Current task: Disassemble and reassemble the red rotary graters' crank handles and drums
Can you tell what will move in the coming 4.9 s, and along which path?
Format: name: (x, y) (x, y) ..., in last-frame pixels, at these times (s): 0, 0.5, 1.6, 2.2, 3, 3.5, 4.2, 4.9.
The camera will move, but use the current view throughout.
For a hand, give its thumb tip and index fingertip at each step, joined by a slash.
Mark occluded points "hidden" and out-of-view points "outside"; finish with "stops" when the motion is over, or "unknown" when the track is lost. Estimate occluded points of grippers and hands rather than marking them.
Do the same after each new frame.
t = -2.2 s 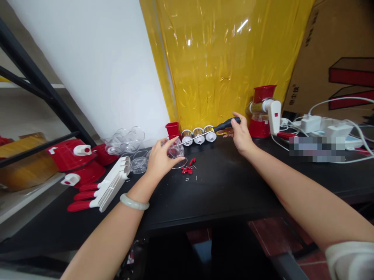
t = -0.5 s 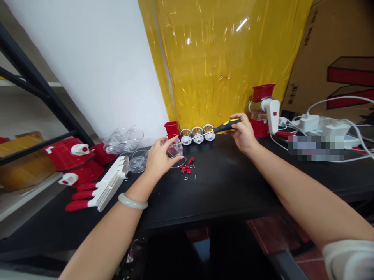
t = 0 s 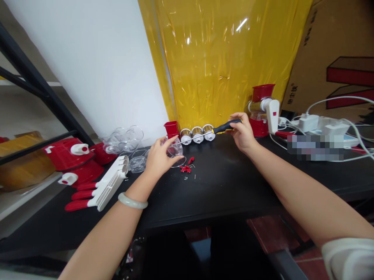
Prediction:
right hand: (231, 120)/(233, 117) (233, 117)/(233, 118) (237, 113)/(234, 119) (231, 114)/(232, 123) (231, 117)/(232, 118) (230, 115)/(231, 119) (232, 114)/(232, 119) (226, 118)/(231, 120)

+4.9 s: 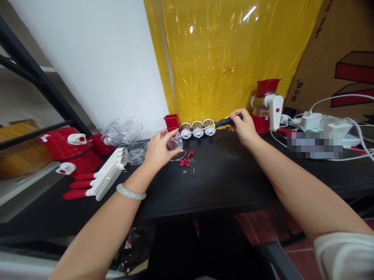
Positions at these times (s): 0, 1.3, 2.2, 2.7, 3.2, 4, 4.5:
right hand: (228, 113)/(233, 116) (231, 114)/(232, 115) (237, 109)/(234, 114) (232, 115)/(234, 114) (233, 113)/(233, 116) stops

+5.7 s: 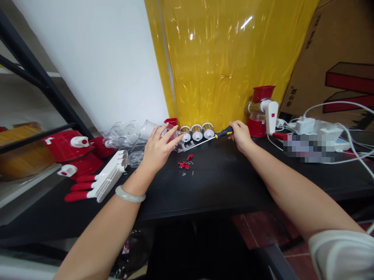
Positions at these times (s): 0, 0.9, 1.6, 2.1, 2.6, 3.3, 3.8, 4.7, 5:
black and yellow screwdriver: (219, 135) (222, 134) (219, 136) (218, 143) (215, 142) (210, 143) stops
clear plastic grater housing: (159, 136) (168, 135) (164, 142) (165, 143) (123, 125) (141, 131) (142, 133) stops
clear plastic mounting plate: (180, 147) (194, 152) stops
left hand: (172, 145)/(184, 137) (174, 142)/(159, 123) (167, 138)/(153, 133) (164, 143)/(152, 134) (136, 123)/(111, 115) (149, 130)/(134, 126) (146, 129)/(133, 127) (142, 158)/(139, 154) (141, 167)/(140, 152)
right hand: (229, 123)/(231, 127) (235, 126)/(236, 128) (226, 134)/(229, 133) (223, 146)/(224, 141) (218, 141)/(219, 140) (214, 141)/(214, 141) stops

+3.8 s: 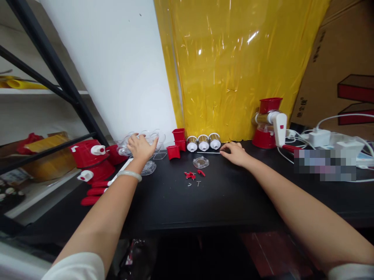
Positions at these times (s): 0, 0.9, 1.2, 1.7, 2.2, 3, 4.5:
left hand: (156, 138)/(145, 136) (151, 166)/(149, 161) (151, 174)/(150, 159) (152, 173)/(153, 158) (154, 173)/(154, 158) (173, 163)/(173, 150) (193, 160)/(192, 161)
right hand: (221, 152)/(221, 152) (220, 152)/(220, 152) (220, 153)/(220, 153) (220, 154)/(219, 154) (219, 154)/(219, 153) (211, 162)/(206, 158) (203, 165)/(202, 158)

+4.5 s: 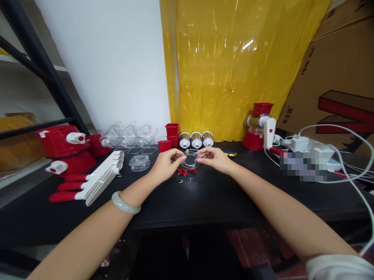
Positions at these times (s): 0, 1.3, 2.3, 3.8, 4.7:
clear plastic mounting plate: (191, 160) (189, 165) (197, 163) (140, 160) (143, 160)
left hand: (186, 158)/(185, 159) (188, 157)/(189, 155) (194, 168)/(193, 163) (134, 163)/(131, 162) (150, 158)/(131, 149)
right hand: (196, 163)/(195, 156) (194, 161)/(191, 155) (199, 155)/(198, 156) stops

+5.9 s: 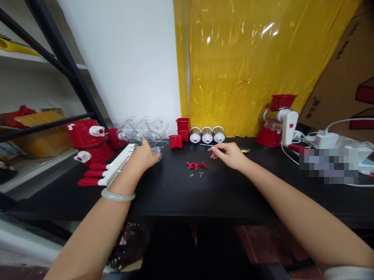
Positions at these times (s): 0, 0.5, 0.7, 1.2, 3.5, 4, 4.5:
red rotary grater with white crank: (277, 121) (277, 121) (277, 121) (277, 121) (224, 129) (219, 129) (220, 126)
left hand: (160, 153)/(146, 144) (161, 153)/(145, 143) (162, 149)/(144, 143) (164, 139)/(160, 133) (236, 120)/(221, 108) (224, 115)/(218, 111) (221, 117)/(217, 113)
right hand: (210, 149)/(209, 154) (211, 150)/(209, 154) (211, 149)/(209, 154) (241, 122)/(240, 122) (211, 135)/(228, 106) (196, 136)/(223, 111) (194, 143)/(217, 117)

